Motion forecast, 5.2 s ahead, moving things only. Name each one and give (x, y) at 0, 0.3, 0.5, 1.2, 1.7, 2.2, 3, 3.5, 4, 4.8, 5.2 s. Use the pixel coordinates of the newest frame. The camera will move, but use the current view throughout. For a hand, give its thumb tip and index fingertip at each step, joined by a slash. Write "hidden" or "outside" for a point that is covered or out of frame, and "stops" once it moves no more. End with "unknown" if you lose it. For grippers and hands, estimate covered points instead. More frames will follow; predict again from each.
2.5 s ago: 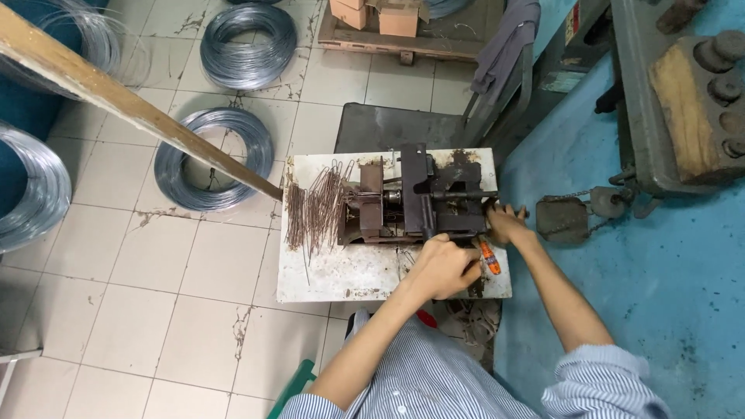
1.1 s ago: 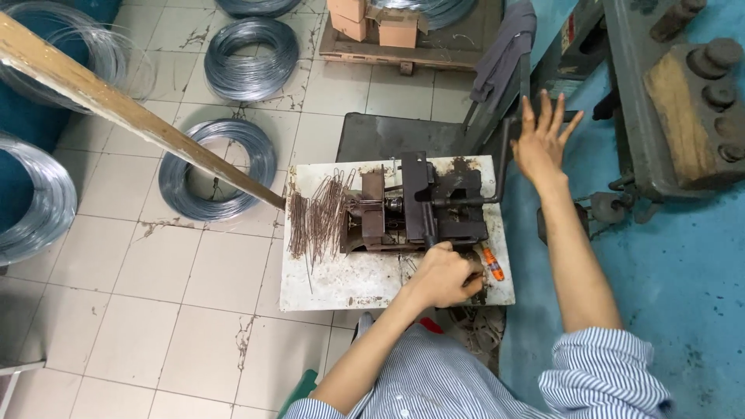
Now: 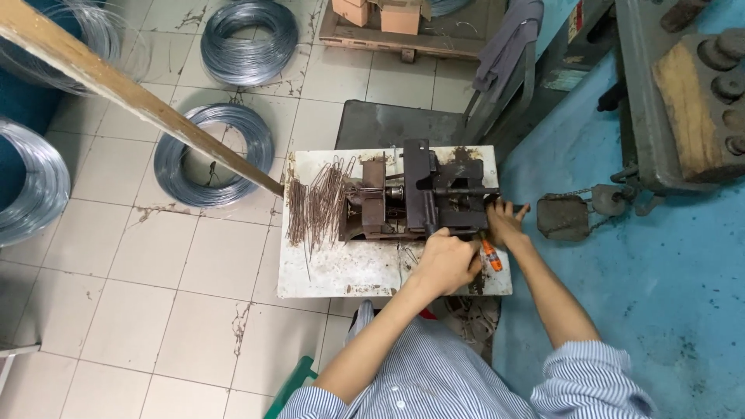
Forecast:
black metal crank handle: (498, 204) (495, 216) (494, 226) (495, 225) (511, 221) (511, 221) (511, 221) (515, 205) (519, 208) (500, 204) (500, 204)
black hinged clamp lever: (430, 211) (431, 211) (430, 212) (432, 212) (434, 231) (438, 148) (408, 61) stops
left hand: (480, 259)/(470, 260) (479, 258)/(472, 257) (479, 258)/(471, 256) (479, 259)/(476, 255) (405, 186)/(405, 168) (391, 176)/(384, 159) (386, 174)/(384, 157) (389, 174)/(384, 161) (392, 176)/(386, 163) (383, 183)/(391, 164) (311, 225)/(306, 217)
right hand: (494, 237)/(488, 202) (494, 242)/(491, 216) (494, 250)/(492, 228) (490, 240)/(499, 214) (422, 279)/(447, 258) (418, 141)/(435, 123) (424, 89)/(433, 76) (498, 173)/(489, 186) (515, 178)/(507, 190) (425, 197)/(429, 193) (346, 253)/(343, 255)

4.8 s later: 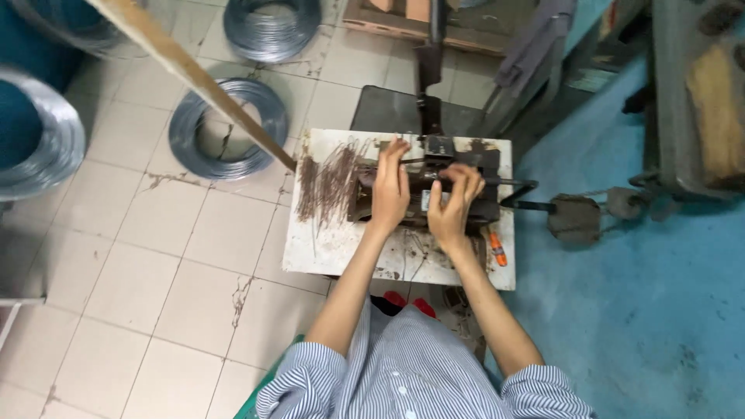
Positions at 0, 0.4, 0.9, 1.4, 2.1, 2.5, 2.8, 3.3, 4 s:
thin copper-colored wire piece: hidden hidden hidden hidden (336, 209) (365, 204) (404, 189) (410, 172) (399, 172)
left hand: (398, 163)/(408, 144) (320, 202)/(316, 194) (342, 196)/(339, 185) (340, 188)/(336, 186) (334, 195)/(333, 188) (359, 197)/(353, 192) (394, 186)/(387, 182) (373, 188)/(372, 174) (376, 193)/(384, 167)
right hand: (438, 181)/(442, 178) (353, 232)/(350, 233) (347, 233)/(352, 217) (353, 233)/(352, 222) (341, 233)/(337, 207) (376, 220)/(373, 213) (425, 201)/(421, 193) (448, 177)/(450, 177) (414, 178)/(415, 178)

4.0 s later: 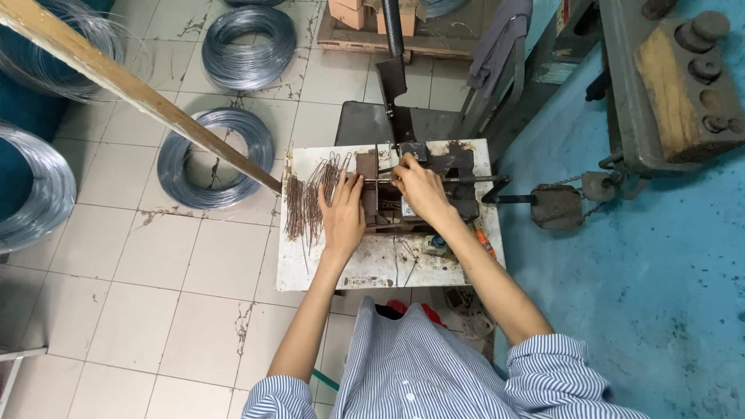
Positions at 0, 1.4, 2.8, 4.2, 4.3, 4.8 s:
black metal crank handle: (491, 194) (491, 194) (500, 197) (491, 169) (496, 185) (496, 183)
left hand: (358, 204)/(363, 178) (382, 202)/(372, 179) (386, 208)/(378, 173) (384, 209)/(376, 175) (385, 209)/(377, 175) (388, 126)/(377, 103)
right hand: (394, 185)/(395, 185) (376, 232)/(380, 228) (496, 172)/(491, 183) (484, 177)/(478, 190) (490, 177)/(487, 194) (488, 173)/(498, 169)

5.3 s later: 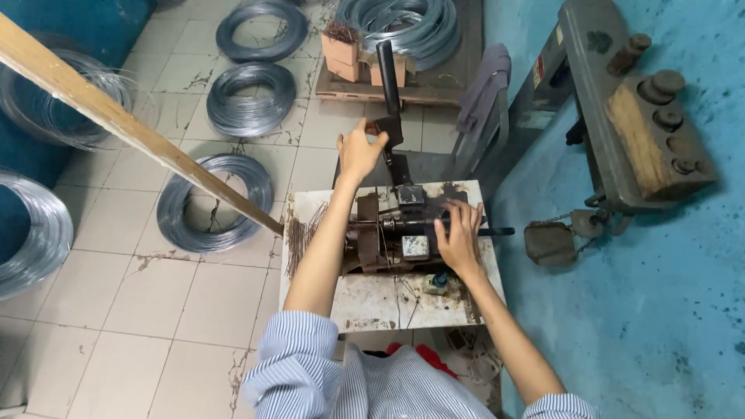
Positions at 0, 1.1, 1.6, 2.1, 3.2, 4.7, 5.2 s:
black metal crank handle: (484, 229) (483, 231) (485, 231) (481, 235) (507, 169) (504, 164) (477, 175)
black hinged clamp lever: (393, 111) (420, 246) (420, 248) (418, 249) (418, 237) stops
left hand: (390, 133)/(369, 119) (458, 306)/(454, 309) (482, 301)/(468, 298) (472, 293)/(468, 282) (472, 288)/(462, 279) stops
right hand: (436, 219)/(442, 206) (448, 215)/(449, 211) (473, 211)/(465, 211) (482, 252)/(480, 235) (527, 143)/(527, 144) (525, 140)/(525, 141) (485, 199)/(483, 160)

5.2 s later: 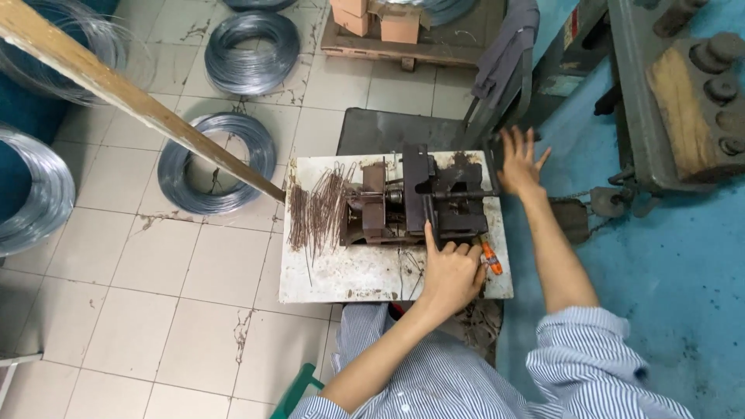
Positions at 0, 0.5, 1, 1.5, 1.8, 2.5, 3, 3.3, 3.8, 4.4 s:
black metal crank handle: (494, 145) (495, 213) (493, 210) (492, 209) (492, 208) (499, 255) (536, 168) (510, 125) (494, 190) (512, 260)
right hand: (500, 172)/(503, 129) (488, 230)/(493, 209) (489, 227)/(490, 209) (488, 224)/(488, 209) (490, 228)/(488, 209) (506, 274)/(497, 266) (557, 178)/(551, 159) (514, 128)/(528, 92) (486, 202)/(487, 182) (526, 278)/(517, 265)

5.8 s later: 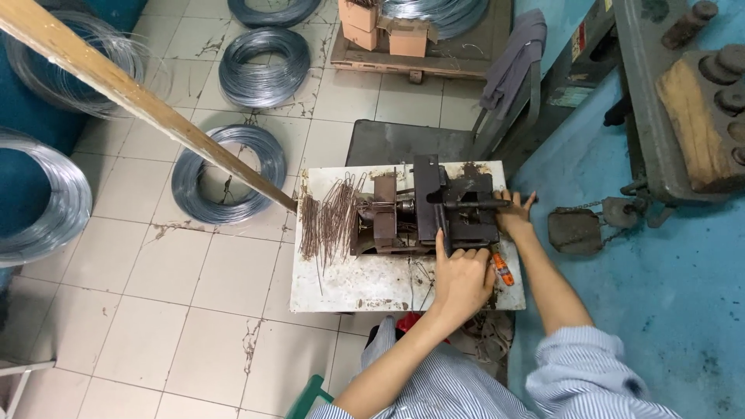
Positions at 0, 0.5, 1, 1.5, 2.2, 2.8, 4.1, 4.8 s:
black metal crank handle: (508, 201) (527, 265) (547, 157) (527, 131) (501, 190) (529, 263) (513, 133) (505, 227)
right hand: (497, 210)/(495, 191) (540, 288)/(542, 277) (569, 160)/(561, 123) (533, 142)/(549, 99) (494, 209)/(496, 179) (545, 282)/(538, 269) (520, 161)/(540, 112) (506, 257)/(511, 228)

